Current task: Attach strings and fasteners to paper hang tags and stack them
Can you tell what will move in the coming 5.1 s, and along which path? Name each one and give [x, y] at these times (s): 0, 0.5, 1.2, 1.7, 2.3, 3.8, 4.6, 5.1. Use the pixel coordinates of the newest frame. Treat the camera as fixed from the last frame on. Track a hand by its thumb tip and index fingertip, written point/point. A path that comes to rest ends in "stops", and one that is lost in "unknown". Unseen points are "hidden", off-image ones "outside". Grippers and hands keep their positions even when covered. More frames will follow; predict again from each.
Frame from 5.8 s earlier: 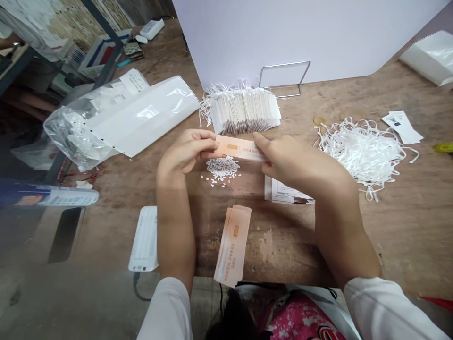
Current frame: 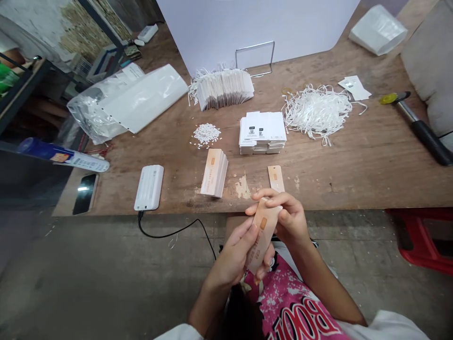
small bunch of peach paper hang tags: [261, 235] [263, 232] [246, 203] [222, 131] [218, 118] [226, 121] [225, 122] [223, 125]
left hand: [256, 222]/[272, 226] [255, 219]/[270, 223] [243, 209]/[249, 225] [210, 129]/[210, 125] [206, 120]/[209, 116] [210, 119]/[208, 121] [205, 118]/[208, 121] [206, 122]/[206, 121]
right hand: [281, 214]/[268, 206] [280, 213]/[269, 203] [251, 204]/[244, 205] [224, 127]/[230, 134] [214, 118]/[221, 121] [216, 122]/[220, 125] stops

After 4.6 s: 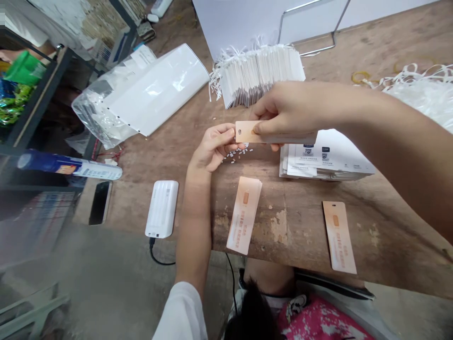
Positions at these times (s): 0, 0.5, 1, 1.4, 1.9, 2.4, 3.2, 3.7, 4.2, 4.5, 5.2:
small bunch of peach paper hang tags: [269, 134] [265, 139] [274, 131] [275, 134] [271, 135] [271, 138] [266, 136] [264, 138] [268, 139] [268, 142] [388, 201]
left hand: [241, 131]/[241, 130] [239, 134]/[239, 132] [237, 121]/[238, 124] [242, 127]/[239, 125] [240, 136]/[237, 134] [223, 135]/[233, 121] [239, 131]/[243, 122] [242, 134]/[242, 132] [236, 130]/[237, 132] [237, 137]/[237, 139] [232, 136]/[234, 134]
right hand: [261, 132]/[261, 138] [258, 134]/[264, 143] [263, 126]/[263, 134] [262, 129]/[255, 134] [268, 133]/[263, 141] [264, 134]/[269, 142] [258, 132]/[260, 140] [261, 134]/[265, 143] [259, 135]/[262, 140] [257, 138]/[266, 142] [367, 176]/[359, 176]

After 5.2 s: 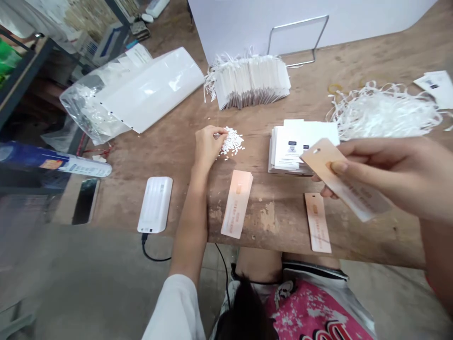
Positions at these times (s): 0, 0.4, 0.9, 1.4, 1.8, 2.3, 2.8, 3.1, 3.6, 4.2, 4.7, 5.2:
small bunch of peach paper hang tags: [345, 179] [339, 234] [322, 223] stops
small bunch of peach paper hang tags: [236, 203] [236, 203] [236, 203] [236, 203] [236, 203] [237, 195] [232, 188] [231, 148] [233, 100] [237, 112] [237, 106] [235, 111]
left hand: [225, 135]/[227, 134] [218, 129]/[221, 126] [214, 129]/[218, 127] [224, 160]/[230, 156] [252, 194]/[233, 164] [243, 194]/[231, 163] [237, 183]/[224, 153] [233, 138]/[218, 112] [199, 110]/[203, 122] [216, 115]/[211, 104] [218, 112]/[214, 102] [217, 117]/[214, 108]
right hand: [332, 164]/[329, 166] [334, 217]/[328, 209] [322, 208]/[321, 203] [391, 228]/[399, 214] [389, 235]/[398, 220] [389, 235]/[398, 220] [386, 209]/[385, 202] [234, 134]/[238, 145] [236, 97]/[235, 101] [228, 104]/[235, 112] [242, 66]/[239, 77] [233, 104]/[231, 111]

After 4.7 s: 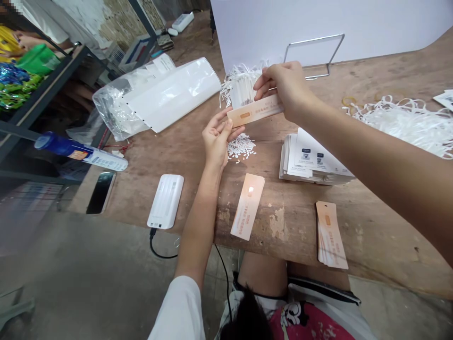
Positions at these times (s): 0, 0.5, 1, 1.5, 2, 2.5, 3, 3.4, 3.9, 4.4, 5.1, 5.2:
small bunch of peach paper hang tags: [255, 111] [253, 117] [256, 120] [254, 122] [256, 126] [260, 123] [260, 122] [259, 124] [260, 123] [264, 125] [258, 128] [261, 123]
left hand: [235, 116]/[232, 107] [233, 121]/[231, 113] [238, 129]/[237, 123] [235, 130]/[235, 125] [236, 133]/[239, 132] [238, 129]/[239, 127] [239, 129]/[238, 126] [238, 126]/[241, 124] [241, 129]/[241, 124] [242, 137]/[242, 129] [240, 132]/[240, 134] [240, 128]/[240, 130]
right hand: [263, 76]/[259, 86] [252, 110]/[248, 116] [260, 120]/[253, 126] [257, 120]/[250, 127] [256, 126]/[251, 133] [263, 122]/[257, 129] [264, 123]/[255, 129] [263, 125]/[253, 130] [265, 124]/[257, 131] [268, 127]/[260, 131] [261, 131]/[255, 135] [264, 126]/[257, 132]

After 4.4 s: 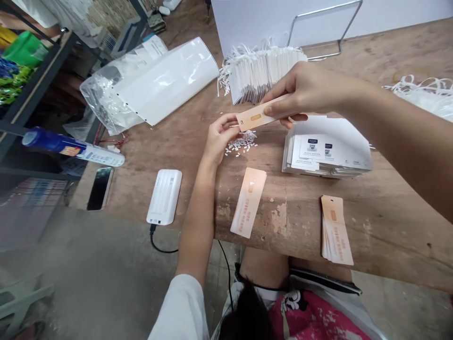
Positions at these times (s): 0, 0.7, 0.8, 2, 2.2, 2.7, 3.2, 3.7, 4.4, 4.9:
small bunch of peach paper hang tags: [266, 113] [259, 118] [262, 112] [258, 118] [260, 114] [265, 112] [264, 113] [266, 111] [260, 117] [262, 116]
left hand: [242, 127]/[241, 118] [239, 122]/[239, 124] [239, 118]/[239, 120] [237, 121]/[238, 121] [236, 117]/[238, 117] [239, 114]/[240, 114] [235, 115]/[235, 108] [245, 122]/[238, 122] [238, 118]/[237, 124] [240, 118]/[240, 119]

